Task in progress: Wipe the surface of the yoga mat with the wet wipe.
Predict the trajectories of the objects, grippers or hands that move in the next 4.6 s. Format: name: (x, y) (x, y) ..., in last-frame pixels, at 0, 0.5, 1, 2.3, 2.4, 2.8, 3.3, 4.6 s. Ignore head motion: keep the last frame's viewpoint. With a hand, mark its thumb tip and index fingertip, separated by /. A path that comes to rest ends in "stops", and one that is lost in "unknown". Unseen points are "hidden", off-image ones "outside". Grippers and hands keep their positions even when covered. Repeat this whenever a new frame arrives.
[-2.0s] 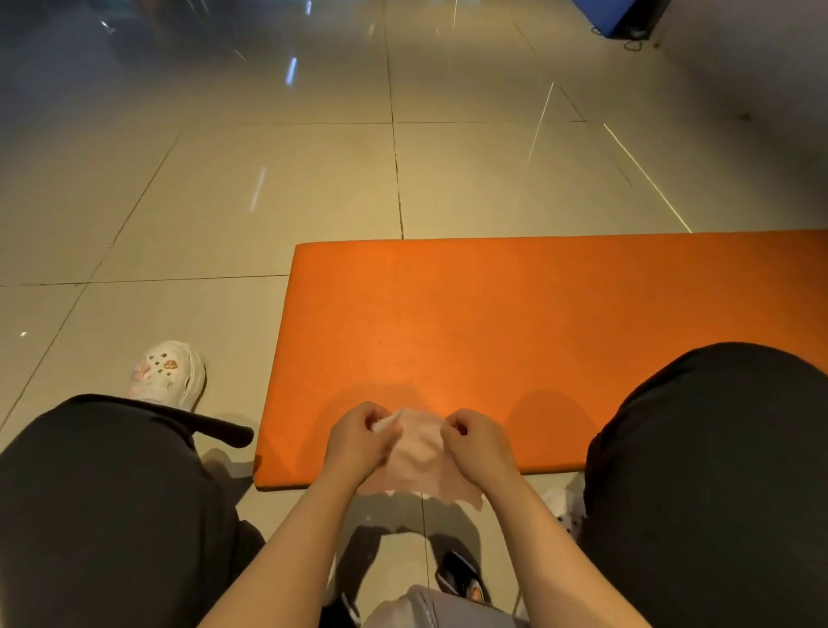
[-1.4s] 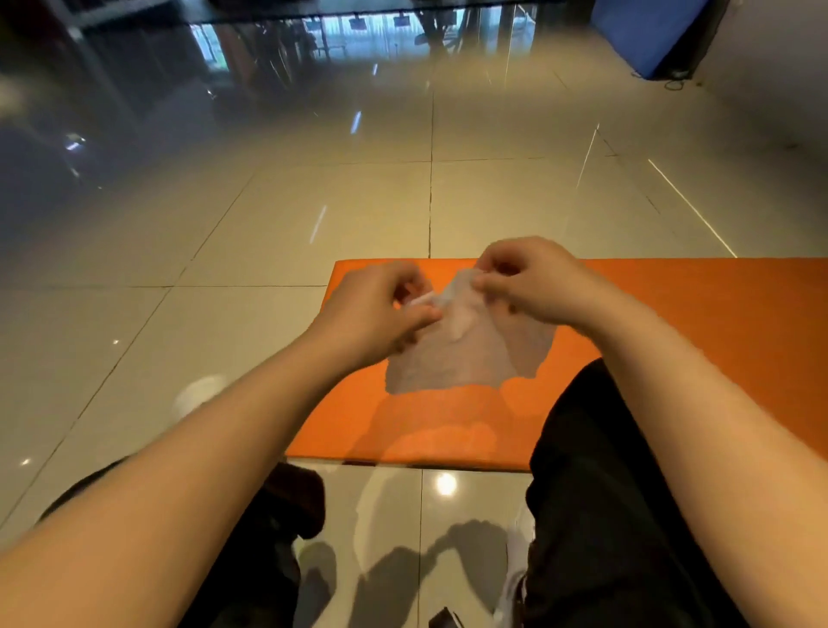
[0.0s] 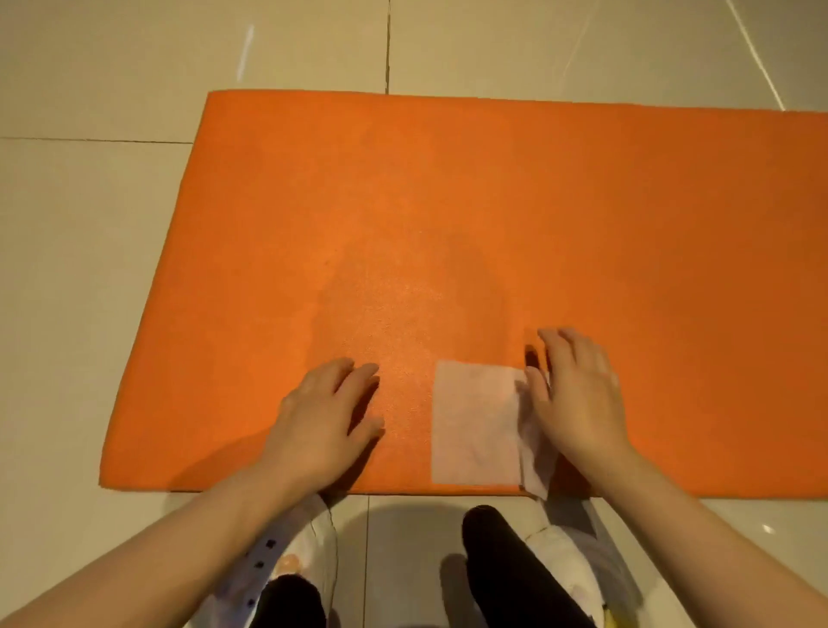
white wet wipe: (489, 425) (618, 391) (479, 419) (714, 348) (704, 349) (447, 330) (595, 341) (508, 408)
left hand: (393, 414)/(376, 360) (381, 467)/(372, 368) (376, 468)/(370, 372) (372, 478)/(370, 381) (359, 482)/(364, 387) (375, 474)/(372, 380) (359, 487)/(365, 394) (533, 388)/(526, 397)
right hand: (533, 368)/(538, 338) (582, 382)/(602, 341) (427, 436)/(433, 391) (685, 328)/(717, 315) (659, 322)/(686, 307) (405, 350)/(410, 303) (564, 340)/(563, 316) (527, 370)/(509, 321)

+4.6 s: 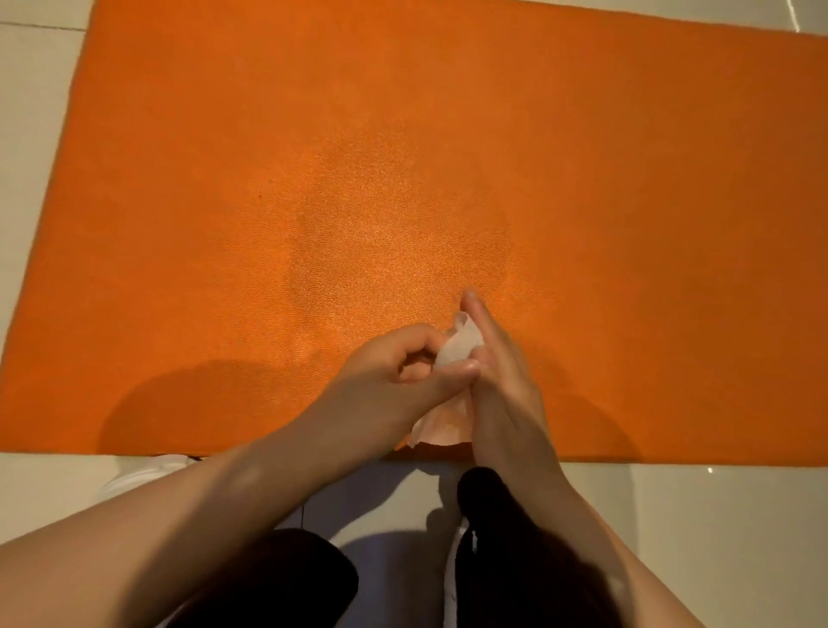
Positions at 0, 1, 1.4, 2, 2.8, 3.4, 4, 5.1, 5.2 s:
white wet wipe: (450, 382) (403, 337) (399, 331) (394, 319) (441, 333) (639, 340) (446, 325) (651, 209) (656, 201)
left hand: (479, 360)/(473, 370) (394, 407)/(388, 399) (429, 457)/(410, 403) (409, 376)/(404, 385) (332, 428)/(334, 370) (336, 425)/(331, 368) (333, 423)/(333, 352) (365, 155)/(338, 124) (364, 154)/(340, 127)
right hand: (474, 339)/(458, 281) (448, 421)/(435, 393) (449, 365)/(455, 357) (447, 359)/(463, 352) (392, 360)/(397, 307) (597, 340)/(622, 304) (423, 341)/(422, 297) (618, 207)/(639, 189) (623, 194)/(652, 181)

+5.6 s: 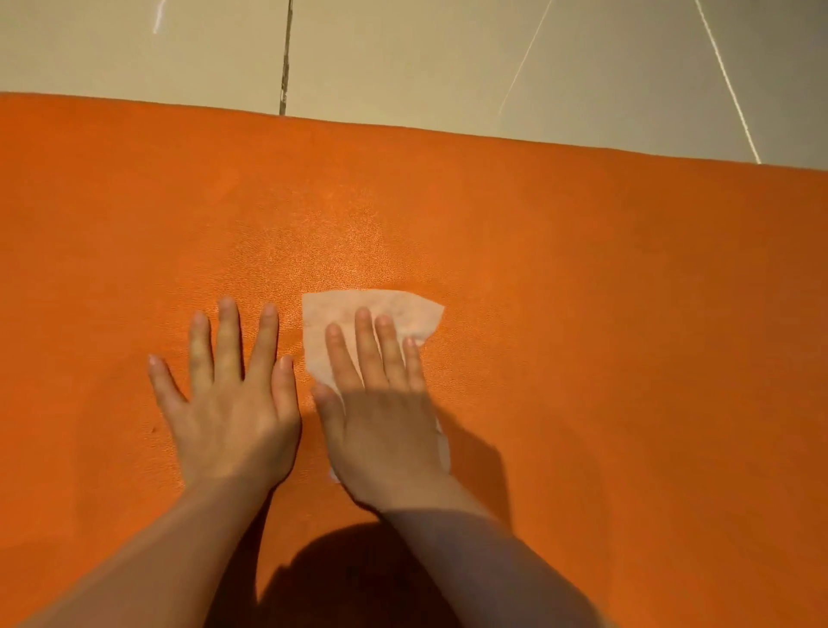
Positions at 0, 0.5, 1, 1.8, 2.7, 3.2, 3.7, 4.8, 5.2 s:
white wet wipe: (373, 363) (634, 266) (536, 196) (499, 163) (593, 178) (346, 248) (645, 270) (320, 424) (689, 454)
left hand: (280, 359)/(261, 309) (276, 354)/(253, 304) (280, 354)/(258, 307) (280, 361)/(257, 312) (283, 363)/(261, 312) (281, 364)/(258, 312) (276, 357)/(252, 309) (260, 509)/(225, 429) outside/(249, 618)
right hand: (318, 387)/(333, 330) (594, 271)/(623, 249) (503, 213)/(516, 184) (458, 151)/(484, 123) (561, 183)/(580, 156) (309, 277)/(307, 230) (608, 260)/(630, 237) (279, 471)/(274, 402) (629, 456)/(652, 411)

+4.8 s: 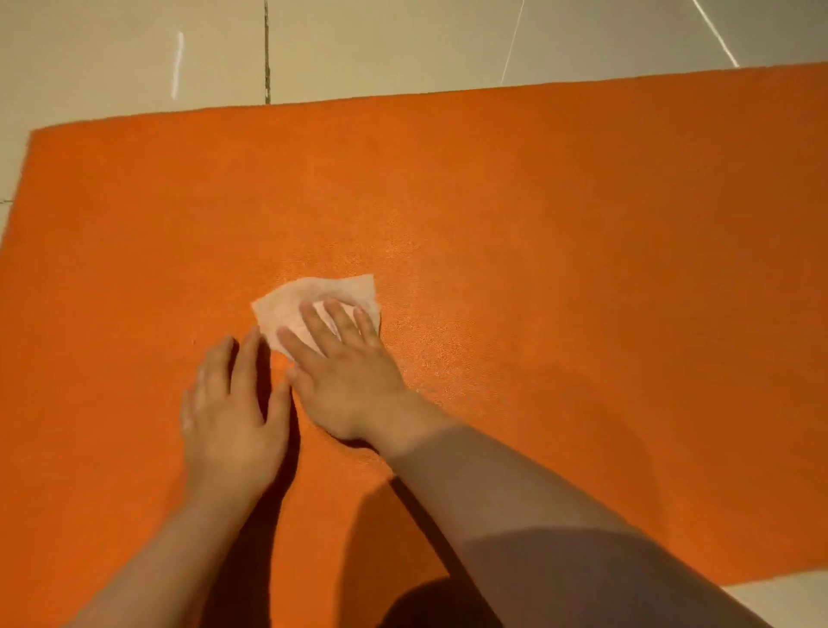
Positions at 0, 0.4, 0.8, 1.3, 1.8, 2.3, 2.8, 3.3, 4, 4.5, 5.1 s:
white wet wipe: (321, 326) (643, 318) (378, 426) (693, 410) (551, 475) (461, 558) (773, 536) (470, 519) (506, 441) (348, 492) (470, 448)
left hand: (280, 382)/(250, 336) (367, 580)/(278, 454) outside/(294, 452) outside/(295, 458) outside/(290, 468) outside/(288, 468) outside/(290, 465) (404, 625)/(291, 457) (604, 515)/(565, 423) (425, 517)/(370, 438) (545, 484)/(516, 408)
right hand: (291, 358)/(284, 314) (588, 327)/(611, 293) (346, 469)/(340, 408) (644, 427)/(673, 381) (505, 527)/(524, 436) (441, 613)/(426, 527) (739, 570)/(733, 492) (447, 577)/(415, 517) (657, 521)/(660, 448) (660, 529)/(661, 455) (664, 530)/(659, 457)

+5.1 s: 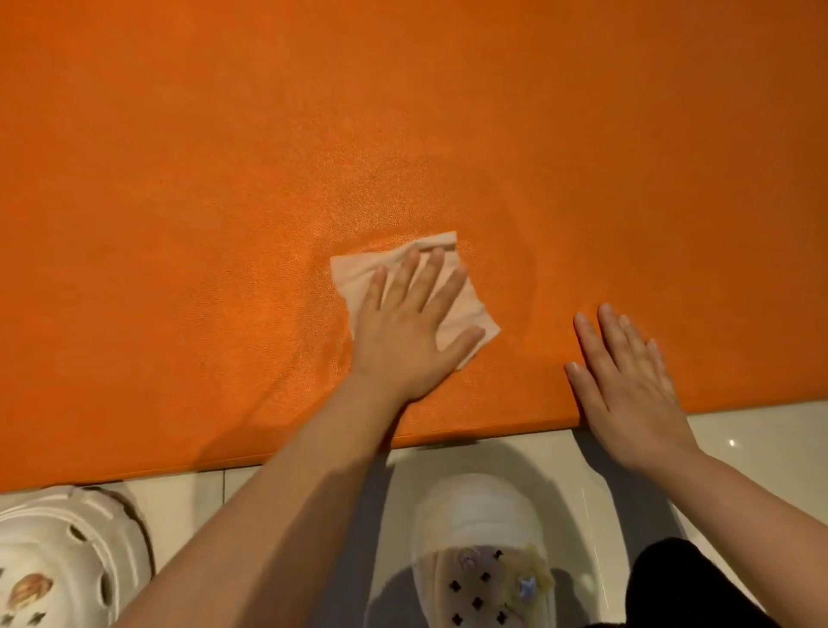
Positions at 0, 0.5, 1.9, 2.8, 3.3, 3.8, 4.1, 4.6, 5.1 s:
white wet wipe: (411, 303) (341, 259) (338, 165) (475, 74) outside (471, 8) outside (463, 105) (163, 155)
left hand: (475, 328)/(457, 273) (402, 264)/(387, 223) (392, 166)/(377, 134) (518, 84)/(522, 51) outside (513, 20)/outside outside (500, 127)/(509, 99) (217, 159)/(198, 128)
right hand: (575, 364)/(581, 311) (575, 362)/(583, 310) (539, 133)/(568, 113) (540, 147)/(565, 122) (537, 150)/(562, 126) (536, 148)/(561, 124) (534, 147)/(558, 126) (532, 157)/(556, 137) (533, 167)/(556, 138)

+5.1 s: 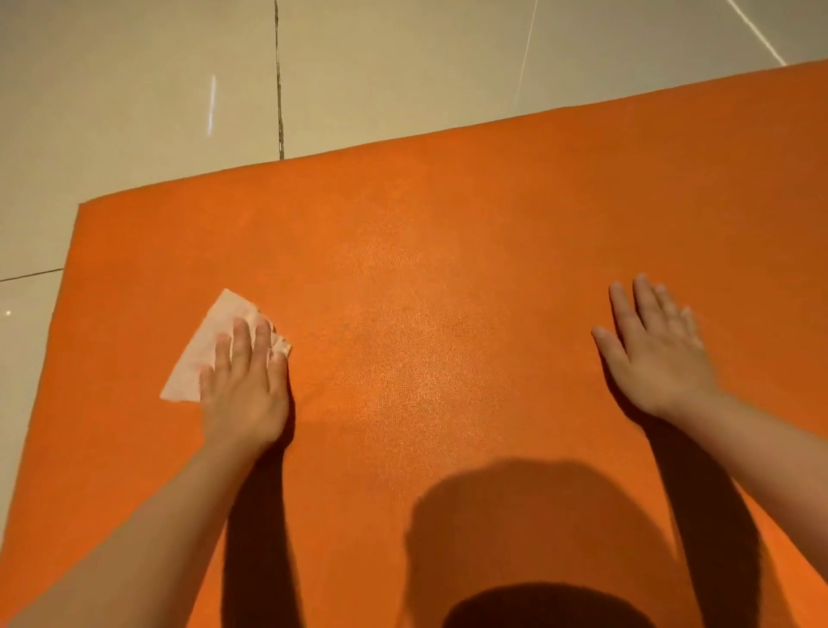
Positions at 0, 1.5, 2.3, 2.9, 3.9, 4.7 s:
white wet wipe: (228, 352) outside (265, 624) outside outside outside
orange yoga mat: (466, 369) (466, 369) (466, 369) (466, 369) (188, 535) outside
left hand: (277, 348)/(258, 314) outside/(394, 624) outside/(317, 597) outside outside outside
right hand: (600, 324)/(619, 281) outside/(673, 589) outside/(709, 594) outside/(812, 607) outside outside

